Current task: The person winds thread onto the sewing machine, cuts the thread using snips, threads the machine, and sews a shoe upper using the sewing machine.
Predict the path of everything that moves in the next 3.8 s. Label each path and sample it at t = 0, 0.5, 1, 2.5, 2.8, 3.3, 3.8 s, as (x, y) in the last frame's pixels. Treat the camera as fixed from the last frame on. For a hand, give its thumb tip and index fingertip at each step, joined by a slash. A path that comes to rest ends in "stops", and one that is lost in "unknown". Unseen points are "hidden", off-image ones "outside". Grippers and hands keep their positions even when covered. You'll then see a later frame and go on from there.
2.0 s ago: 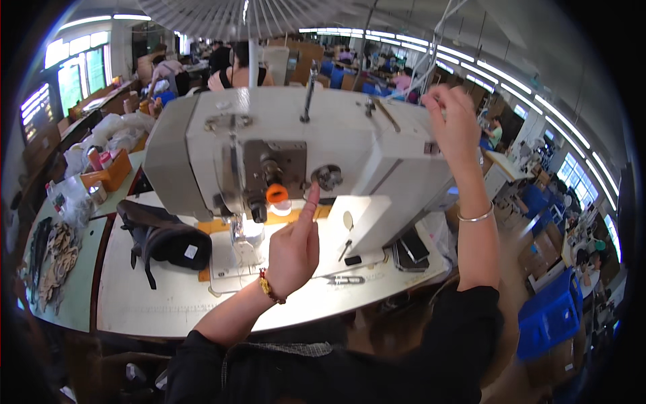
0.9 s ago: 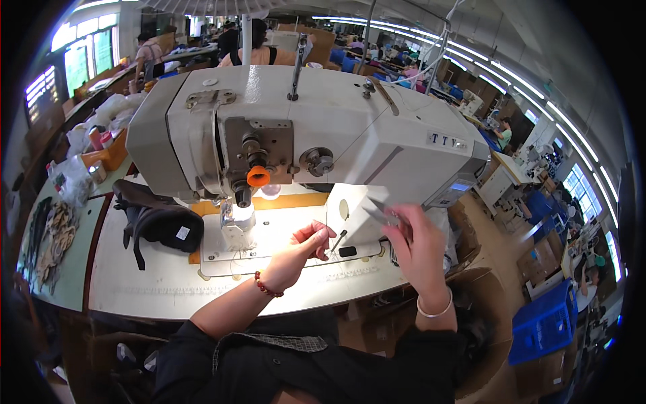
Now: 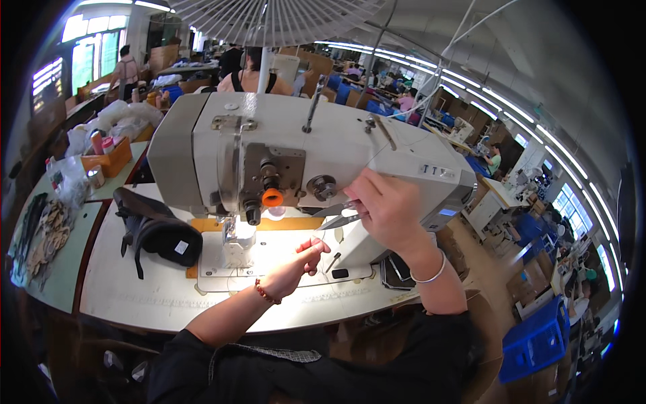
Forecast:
metal thread snips: (339, 215) (368, 207) (399, 199) (358, 288) stops
left hand: (322, 245)/(326, 255) (324, 246)/(328, 256) (328, 242)/(332, 252) (287, 285)/(288, 295) (251, 258)/(257, 261) (272, 293)/(289, 299) (204, 291)/(210, 300)
right hand: (349, 194)/(358, 194) (392, 124)/(396, 133) (391, 199)/(410, 179) (320, 301)/(322, 291) (272, 331)/(268, 334) (276, 278)/(277, 285) (230, 308)/(230, 314)

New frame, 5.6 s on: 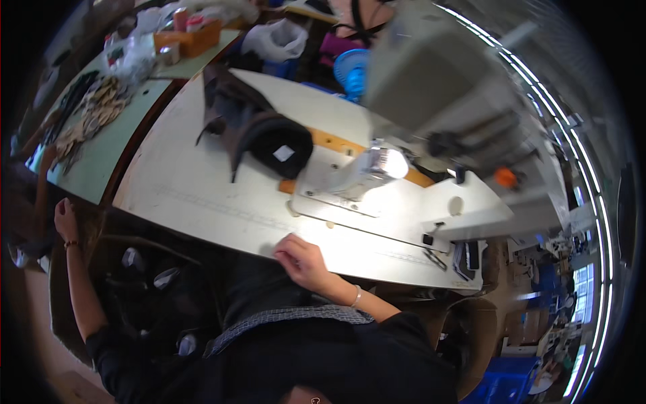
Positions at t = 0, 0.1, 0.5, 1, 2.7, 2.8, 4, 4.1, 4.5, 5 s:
left hand: (66, 199)/(66, 200) (68, 188)/(66, 186) (221, 190)/(223, 172) (365, 136)/(363, 124) (357, 184)/(355, 188) (358, 183)/(356, 186) (361, 191)/(361, 194) (362, 192)/(362, 199) (347, 187)/(345, 193) (351, 179)/(367, 161)
right hand: (277, 256)/(280, 256) (285, 262)/(287, 259) (343, 260)/(343, 260) (369, 233)/(366, 232) (389, 205)/(393, 198) (391, 199)/(395, 191) (377, 174)/(376, 166) (373, 175)/(373, 165) (381, 175)/(375, 156) (391, 174)/(385, 160)

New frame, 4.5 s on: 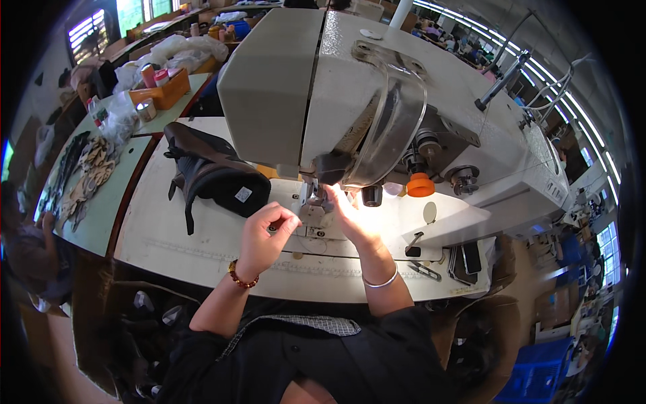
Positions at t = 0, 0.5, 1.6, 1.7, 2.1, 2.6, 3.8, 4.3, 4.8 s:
left hand: (294, 220)/(294, 226) (289, 213)/(296, 194) (308, 200)/(312, 208) (304, 201)/(308, 211) (299, 198)/(301, 214) (285, 178)/(296, 192) (307, 220)/(316, 221) (309, 222)/(318, 228) (309, 225)/(314, 228)
right hand: (327, 200)/(319, 182) (339, 197)/(333, 182) (567, 211)/(567, 209) (572, 206)/(572, 200) (570, 180)/(563, 177) (573, 191)/(571, 184) (438, 264)/(440, 260) (476, 263)/(485, 254) (565, 171)/(558, 173)

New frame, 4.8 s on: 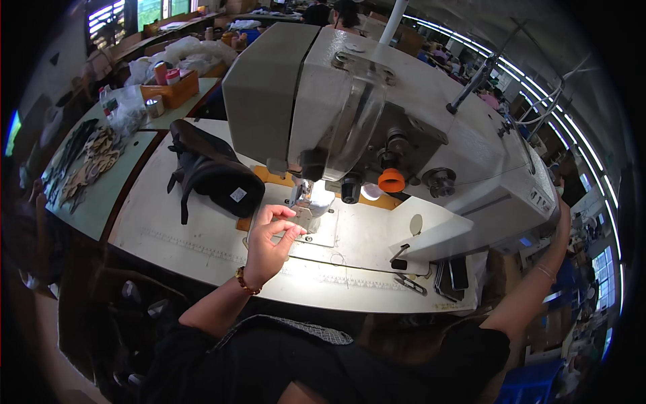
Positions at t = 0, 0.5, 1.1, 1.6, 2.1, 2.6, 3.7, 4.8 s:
metal thread snips: (411, 284) (411, 284) (411, 284) (404, 277) (370, 260) (309, 211) (407, 281) (407, 281)
left hand: (295, 228)/(300, 231) (299, 231)/(301, 235) (303, 236)/(304, 239) (293, 234)/(297, 236) (299, 238)/(299, 242) (301, 240)/(297, 244) (314, 260)/(316, 273) (81, 269)/(75, 272)
right hand: (556, 187)/(549, 190) (554, 232)/(549, 223) (548, 238)/(544, 229) (422, 278)/(425, 275) (372, 267)/(375, 255) (325, 223)/(327, 212) (309, 301)/(310, 301) (412, 268)/(407, 259)

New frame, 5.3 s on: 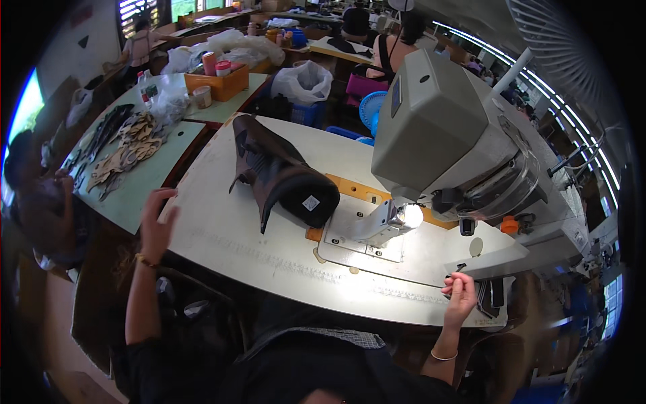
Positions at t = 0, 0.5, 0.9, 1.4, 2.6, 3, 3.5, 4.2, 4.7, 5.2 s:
brown and black shoe upper: (282, 176) (290, 185) (294, 224) (298, 231) (294, 251) (292, 251) (279, 248) (301, 224) (314, 237) (321, 240)
left hand: (177, 209)/(175, 195) (276, 198)/(291, 202) (328, 249)/(333, 246) (348, 243)/(355, 265) (343, 284)/(345, 284) (334, 292)/(334, 287) (314, 312)/(317, 298) (319, 288)/(341, 265) (319, 280)/(330, 282) (328, 286)/(331, 295)
right hand: (459, 281)/(455, 277) (361, 294)/(357, 292) (391, 268)/(387, 252) unknown

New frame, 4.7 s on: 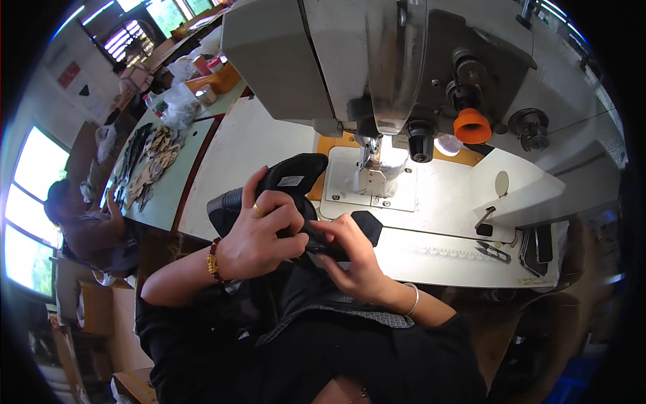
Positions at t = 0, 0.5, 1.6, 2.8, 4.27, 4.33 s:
metal thread snips: (494, 251) (494, 251) (494, 251) (489, 249) (434, 242) (456, 243)
brown and black shoe upper: (281, 200) (283, 202) (268, 204) (302, 214) (288, 203) (287, 195)
left hand: (292, 242)/(296, 243) (300, 248)/(296, 256) (298, 244)/(306, 246) (315, 244)/(319, 242) (317, 222)/(313, 208) (319, 209)/(312, 184)
right hand: (325, 252)/(318, 223) (327, 255)/(328, 249) (334, 244)/(334, 240) (494, 255)/(497, 246) (421, 246)/(430, 240) (449, 248)/(460, 242)

